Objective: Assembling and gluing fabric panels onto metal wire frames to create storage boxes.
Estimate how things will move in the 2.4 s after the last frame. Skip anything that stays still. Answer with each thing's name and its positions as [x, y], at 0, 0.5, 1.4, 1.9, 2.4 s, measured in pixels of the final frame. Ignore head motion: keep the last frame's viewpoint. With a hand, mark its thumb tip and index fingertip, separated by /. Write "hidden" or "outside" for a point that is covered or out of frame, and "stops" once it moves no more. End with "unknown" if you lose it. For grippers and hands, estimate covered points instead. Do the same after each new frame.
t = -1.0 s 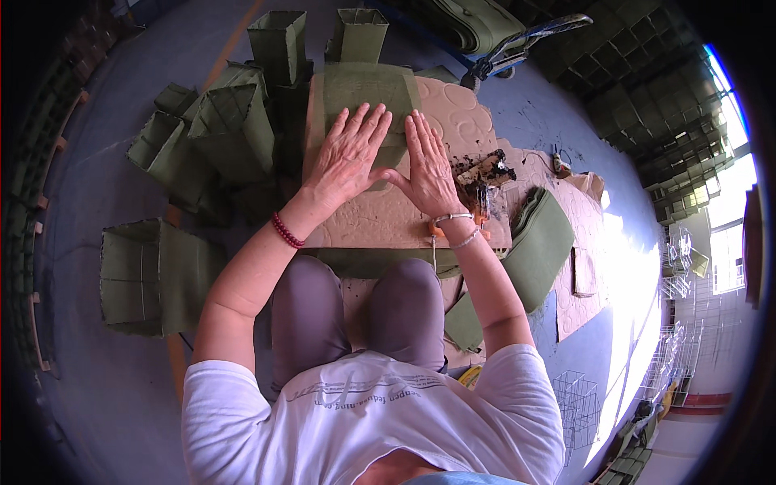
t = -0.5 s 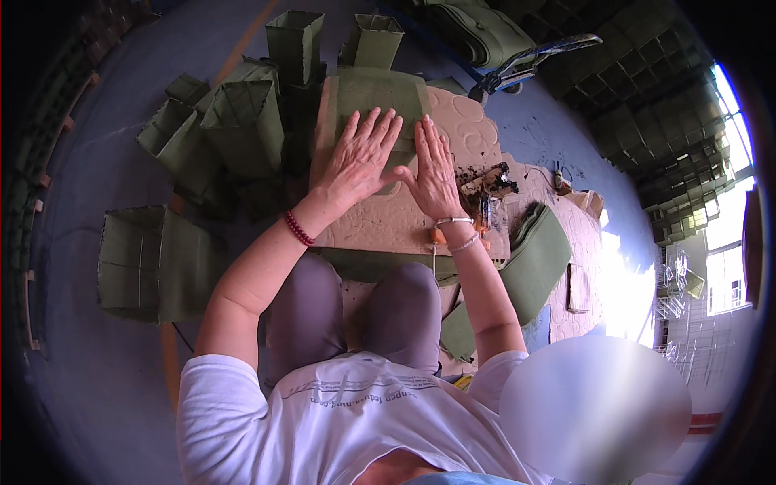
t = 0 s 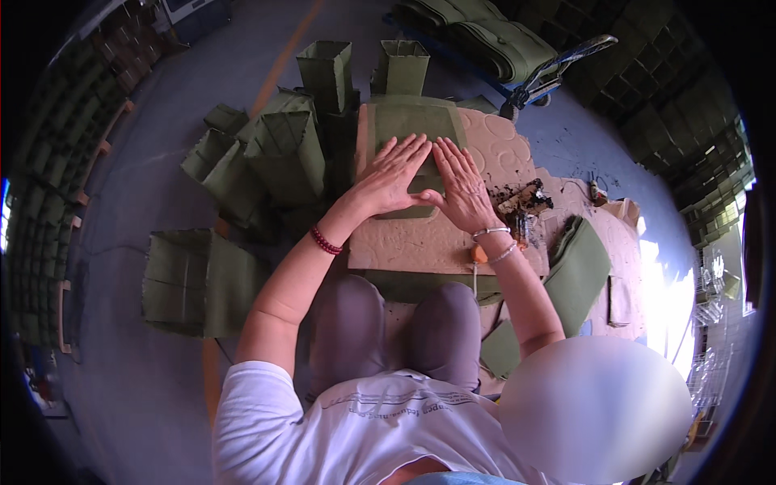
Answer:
left hand: [424, 187]/[421, 137] [401, 118]/[388, 96] [386, 102]/[380, 84] [354, 124]/[366, 127] [368, 110]/[375, 115]
right hand: [418, 197]/[438, 144] [412, 177]/[439, 132] [417, 128]/[423, 103] [463, 123]/[453, 122] [498, 136]/[488, 134]

